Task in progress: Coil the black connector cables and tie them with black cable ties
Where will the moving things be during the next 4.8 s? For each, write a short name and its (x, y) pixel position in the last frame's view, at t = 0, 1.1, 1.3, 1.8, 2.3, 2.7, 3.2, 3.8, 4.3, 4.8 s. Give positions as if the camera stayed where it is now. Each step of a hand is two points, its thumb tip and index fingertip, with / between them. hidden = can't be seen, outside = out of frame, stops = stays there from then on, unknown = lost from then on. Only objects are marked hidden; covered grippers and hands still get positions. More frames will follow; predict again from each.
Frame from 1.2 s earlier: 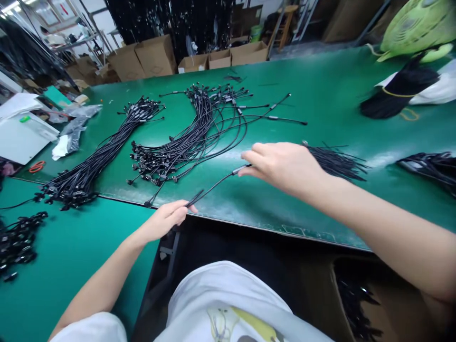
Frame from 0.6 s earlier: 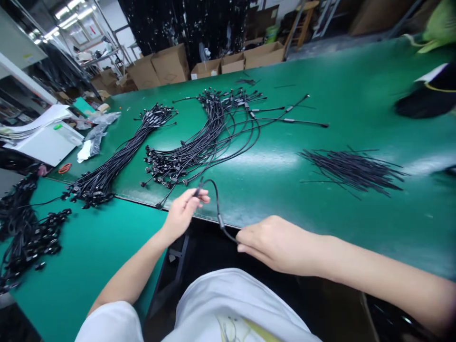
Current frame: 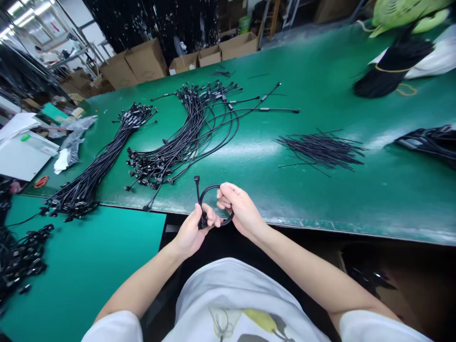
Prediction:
black connector cable: (212, 199) (220, 209) (228, 221) (238, 229) (234, 215) (233, 215) (226, 211) (222, 212) (218, 205) (198, 191)
black cable tie: hidden hidden hidden hidden hidden hidden hidden (265, 169) (225, 210) (210, 200)
left hand: (199, 200)/(207, 219) (218, 210)/(223, 222) (227, 224)/(227, 233) (240, 225)/(238, 239) (232, 212)/(232, 226) (231, 213)/(232, 225) (224, 211)/(228, 219) (223, 213)/(230, 221) (211, 208)/(223, 201) (196, 195)/(206, 191)
right hand: (221, 184)/(222, 199) (236, 190)/(225, 191) (232, 224)/(227, 222) (239, 233)/(242, 231) (341, 128)/(334, 131) (338, 140)/(334, 143) (347, 135)/(339, 139) (274, 171)/(268, 164) (225, 212)/(225, 209) (228, 213)/(210, 205)

